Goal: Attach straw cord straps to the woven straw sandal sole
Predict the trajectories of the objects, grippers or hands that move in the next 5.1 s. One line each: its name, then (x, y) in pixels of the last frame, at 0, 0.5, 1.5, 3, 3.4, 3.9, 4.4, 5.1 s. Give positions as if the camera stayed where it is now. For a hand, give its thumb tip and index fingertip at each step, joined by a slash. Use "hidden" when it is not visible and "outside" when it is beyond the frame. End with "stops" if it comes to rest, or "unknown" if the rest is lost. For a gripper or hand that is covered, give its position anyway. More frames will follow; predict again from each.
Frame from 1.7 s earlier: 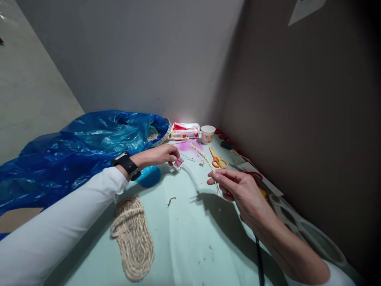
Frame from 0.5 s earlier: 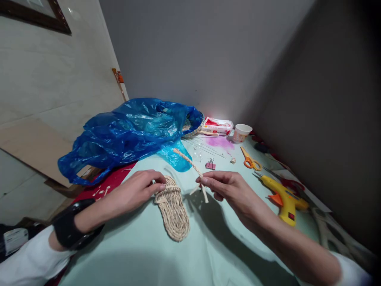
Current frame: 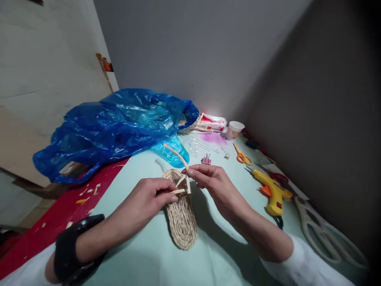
braided straw cord: (181, 160) (200, 171) (199, 180) (191, 183) stops
left hand: (178, 195)/(179, 200) (194, 200)/(192, 191) (190, 196)/(192, 187) (183, 189)/(183, 186) (194, 196)/(192, 204) (190, 195)/(185, 208) (196, 193)/(188, 189) (190, 194)/(195, 204)
right hand: (186, 169)/(183, 175) (205, 178)/(199, 183) (200, 184)/(197, 190) (193, 191)/(186, 193) (196, 191)/(191, 197) (193, 193)/(186, 194) (193, 194)/(189, 190) (191, 191)/(193, 192)

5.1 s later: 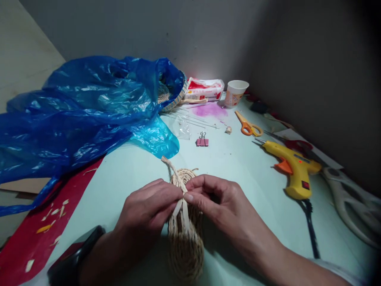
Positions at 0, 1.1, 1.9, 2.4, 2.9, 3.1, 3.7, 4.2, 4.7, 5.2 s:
braided straw cord: (180, 184) (176, 182) (178, 181) (176, 184) (176, 190) (178, 188) (176, 186) (178, 188) (178, 195) (176, 197)
left hand: (181, 197)/(189, 208) (180, 188)/(172, 191) (177, 196)/(180, 194) (179, 196)/(179, 198) (182, 200)/(170, 189) (182, 200)/(177, 187) (179, 199)/(186, 190) (176, 195)/(182, 187) (178, 199)/(183, 192) (174, 198)/(184, 193)
right hand: (179, 196)/(183, 194) (182, 195)/(180, 194) (183, 194)/(184, 192) (189, 200)/(185, 197) (191, 195)/(173, 189) (191, 196)/(182, 195) (194, 212)/(192, 223) (192, 212)/(187, 203) (191, 203)/(194, 211) (188, 202)/(184, 200)

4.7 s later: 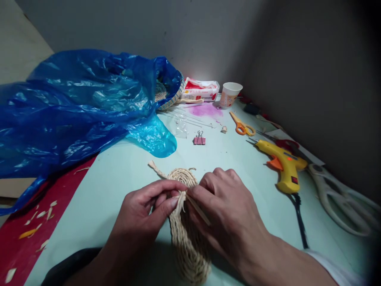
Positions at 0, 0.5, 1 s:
right hand: (191, 199)/(194, 208) (188, 198)/(185, 196) (187, 199)/(187, 197)

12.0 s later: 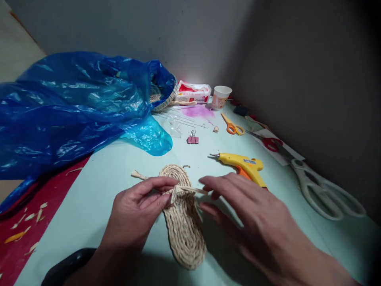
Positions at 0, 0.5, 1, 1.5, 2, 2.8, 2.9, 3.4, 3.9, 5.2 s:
braided straw cord: (173, 190) (173, 190) (174, 190) (177, 192) (180, 192) (185, 194) (187, 192) (198, 179) (199, 178) (203, 183)
right hand: (218, 200)/(207, 189) (190, 201)/(183, 208) (191, 207)/(185, 215) (196, 194)/(186, 192) (201, 203)/(193, 209) (210, 201)/(201, 208) (211, 197)/(203, 205) (227, 198)/(209, 191) (225, 181)/(215, 181) (230, 192)/(211, 183)

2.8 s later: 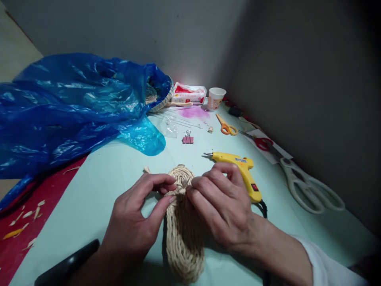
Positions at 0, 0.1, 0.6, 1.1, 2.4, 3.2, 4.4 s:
braided straw cord: (177, 190) (179, 188) (188, 176) (190, 175) (193, 179) (190, 187) (192, 167)
left hand: (172, 192)/(174, 183) (174, 190)/(177, 180) (188, 164)/(191, 170) (184, 168)/(192, 176) (188, 179)/(191, 180) (186, 186)/(193, 187) (188, 181)/(197, 184)
right hand: (199, 195)/(192, 203) (200, 192)/(194, 200) (213, 191)/(199, 187) (212, 177)/(204, 177) (216, 186)/(200, 179) (220, 206)/(205, 203) (203, 175)/(199, 164)

